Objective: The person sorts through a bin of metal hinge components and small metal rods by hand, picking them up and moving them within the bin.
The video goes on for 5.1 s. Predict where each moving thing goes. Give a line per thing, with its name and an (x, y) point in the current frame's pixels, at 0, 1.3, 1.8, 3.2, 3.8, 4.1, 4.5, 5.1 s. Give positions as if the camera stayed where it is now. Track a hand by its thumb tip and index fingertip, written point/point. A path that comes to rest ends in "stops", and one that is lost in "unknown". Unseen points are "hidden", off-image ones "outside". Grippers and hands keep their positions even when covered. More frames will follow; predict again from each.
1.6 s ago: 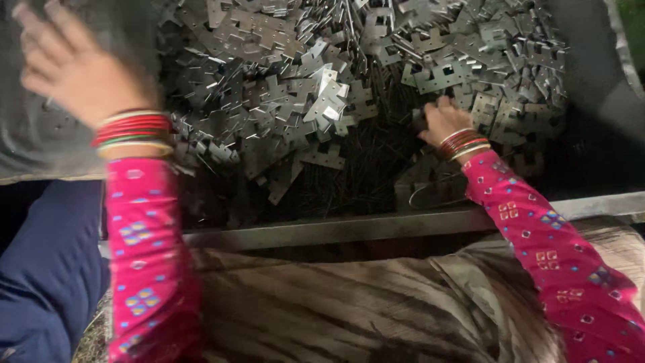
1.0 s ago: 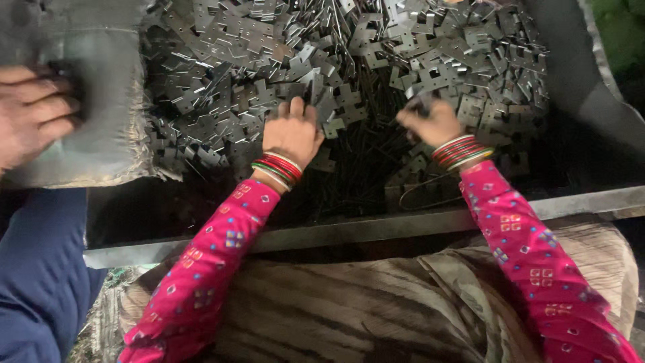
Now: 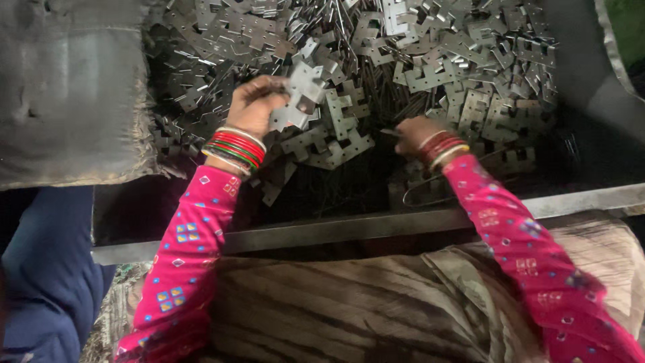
notched metal hinge leaf: (340, 113) (340, 113) (333, 102) (339, 127) (156, 108) outside stops
gray metal hinge leaf: hidden (454, 124) (518, 46) (356, 127) (170, 113) (36, 102) stops
shiny notched hinge leaf: hidden hidden hidden hidden (350, 153) (350, 153) (355, 150) (322, 115)
gray metal hinge leaf: hidden hidden hidden hidden (412, 93) (408, 95) (461, 74) (441, 61)
left hand: (285, 96)/(289, 80) (135, 66)/(92, 37) (331, 126)/(342, 112) (346, 129)/(337, 110) (4, 73)/outside (111, 31)/(87, 33) (347, 148)/(345, 142) (317, 110)/(316, 103)
right hand: (399, 148)/(406, 138) (444, 141)/(449, 120) (530, 71)/(521, 55) (364, 102)/(354, 117) (403, 112)/(420, 100) (404, 106)/(415, 91) (504, 37)/(469, 61) (426, 67)/(429, 67)

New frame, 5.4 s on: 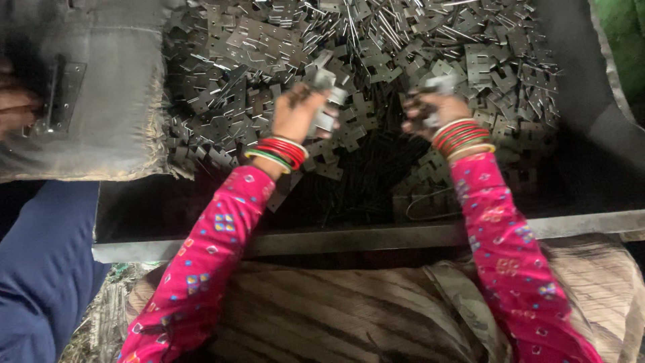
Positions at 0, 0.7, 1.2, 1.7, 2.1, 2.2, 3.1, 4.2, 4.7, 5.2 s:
shiny notched hinge leaf: (324, 103) (43, 115) (32, 111) hidden hidden hidden hidden hidden hidden hidden
gray metal hinge leaf: (435, 95) (236, 93) (75, 91) hidden hidden hidden hidden hidden hidden hidden
shiny notched hinge leaf: hidden hidden hidden (319, 130) (336, 132) (334, 125) hidden hidden hidden hidden
gray metal hinge leaf: hidden hidden (424, 88) (473, 95) (395, 106) (409, 88) hidden hidden hidden hidden
shiny notched hinge leaf: hidden hidden hidden hidden hidden hidden hidden (309, 148) (332, 152) (273, 78)
dark metal hinge leaf: hidden hidden hidden hidden hidden hidden (440, 102) (489, 115) (378, 139) (465, 108)
left hand: (326, 95)/(327, 95) (96, 63)/(82, 48) (312, 118)/(309, 109) (328, 146)/(326, 146) (336, 136)/(328, 129) (332, 127)/(326, 122) (322, 119)/(320, 97) (329, 160)/(328, 164) (332, 153)/(329, 145) (275, 65)/(286, 60)
right hand: (427, 89)/(419, 93) (410, 118)/(423, 102) (411, 111)/(420, 98) (474, 79)/(461, 85) (405, 117)/(394, 104) (407, 106)/(404, 95) (425, 108)/(448, 110) (549, 75)/(524, 79) (393, 147)/(390, 131) (499, 69)/(485, 80)

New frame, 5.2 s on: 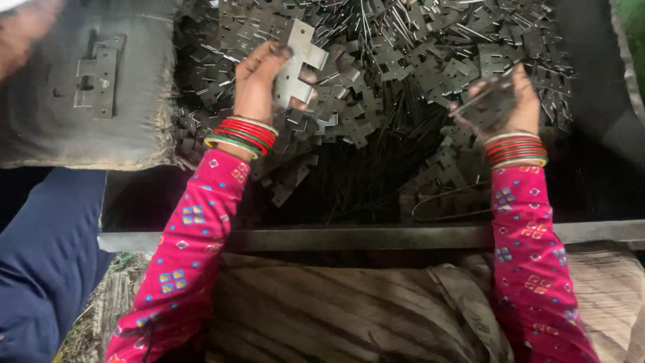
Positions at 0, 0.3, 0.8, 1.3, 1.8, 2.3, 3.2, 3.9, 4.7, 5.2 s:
shiny notched hinge leaf: (298, 67) (361, 125) (204, 106) (26, 86) (26, 86) (26, 86) hidden hidden hidden hidden
dark metal hinge leaf: (488, 105) (381, 130) (245, 111) (73, 87) (73, 87) (73, 87) hidden hidden hidden hidden
notched metal hinge leaf: hidden hidden hidden hidden (335, 111) (340, 118) (345, 99) (54, 79) stops
gray metal hinge leaf: hidden hidden (441, 146) (446, 149) (487, 95) (379, 117) (403, 131) (88, 77) stops
shiny notched hinge leaf: hidden hidden hidden hidden hidden hidden hidden hidden (358, 146) (313, 95)
gray metal hinge leaf: hidden hidden hidden hidden hidden hidden hidden (413, 162) (412, 138) (476, 104)
left hand: (285, 58)/(297, 53) (366, 135)/(357, 117) (116, 50)/(117, 53) (288, 90)/(283, 94) (347, 137)/(349, 123) (344, 144)/(343, 139) (324, 115)/(324, 102) (241, 76)/(224, 50) (354, 131)/(352, 119) (305, 90)/(310, 78)
right hand: (510, 71)/(494, 82) (389, 108)/(372, 118) (442, 157)/(459, 143) (451, 167)/(470, 155) (504, 90)/(488, 83) (373, 125)/(384, 119) (385, 132)/(387, 133) (420, 166)/(420, 160) (401, 144)/(411, 147) (463, 94)/(455, 99)

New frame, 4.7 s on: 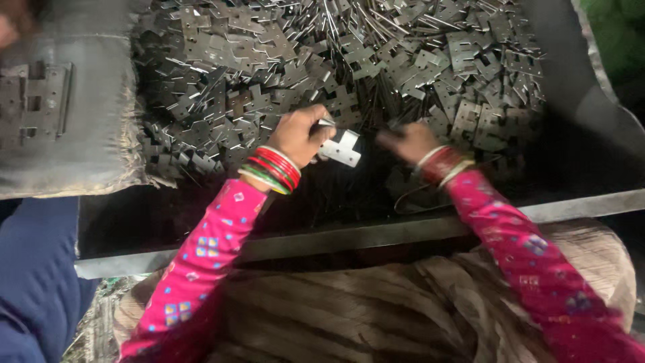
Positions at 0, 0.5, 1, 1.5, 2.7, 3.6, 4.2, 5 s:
shiny notched hinge leaf: (339, 147) (284, 101) (345, 145) hidden hidden hidden hidden hidden
gray metal hinge leaf: (395, 133) (452, 95) (363, 156) hidden hidden hidden hidden hidden
notched metal hinge leaf: hidden hidden hidden hidden (310, 102) (335, 152) (197, 144) outside
dark metal hinge leaf: hidden hidden hidden (390, 184) (361, 148) (351, 151) (237, 141) outside
dark metal hinge leaf: hidden hidden hidden hidden hidden hidden (410, 170) (474, 118)
left hand: (333, 133)/(329, 121) (276, 97)/(280, 85) (342, 151)/(337, 126) outside (312, 119)/(311, 111) (344, 165)/(332, 133) (292, 139)/(290, 109) (276, 126)/(274, 120)
right hand: (384, 140)/(395, 142) (438, 86)/(431, 91) (373, 142)/(354, 147) (390, 199)/(398, 173) (352, 160)/(362, 148) (358, 132)/(342, 134) (404, 178)/(403, 165) (491, 87)/(474, 97)

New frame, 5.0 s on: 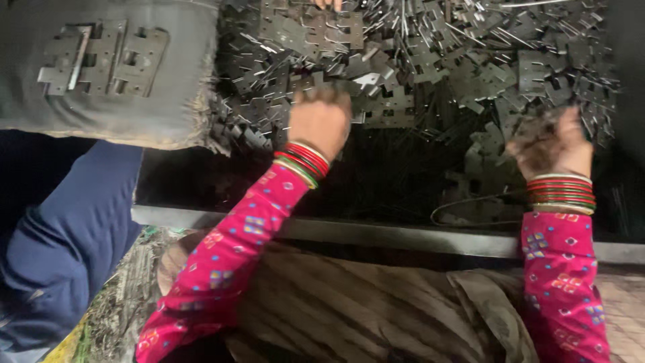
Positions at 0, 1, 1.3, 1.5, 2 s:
shiny notched hinge leaf: (322, 91) (376, 122) (376, 137) (367, 123) (362, 106)
dark metal hinge leaf: (538, 139) (410, 165) (422, 152) (411, 164) (467, 146)
left hand: (337, 113)/(335, 106) (382, 133)/(371, 114) (371, 108)/(366, 105) (366, 118)/(369, 102) (363, 91)/(367, 90)
right hand: (565, 110)/(542, 118) (408, 180)/(412, 166) (414, 170)/(421, 155) (410, 178)/(414, 162) (472, 117)/(453, 117)

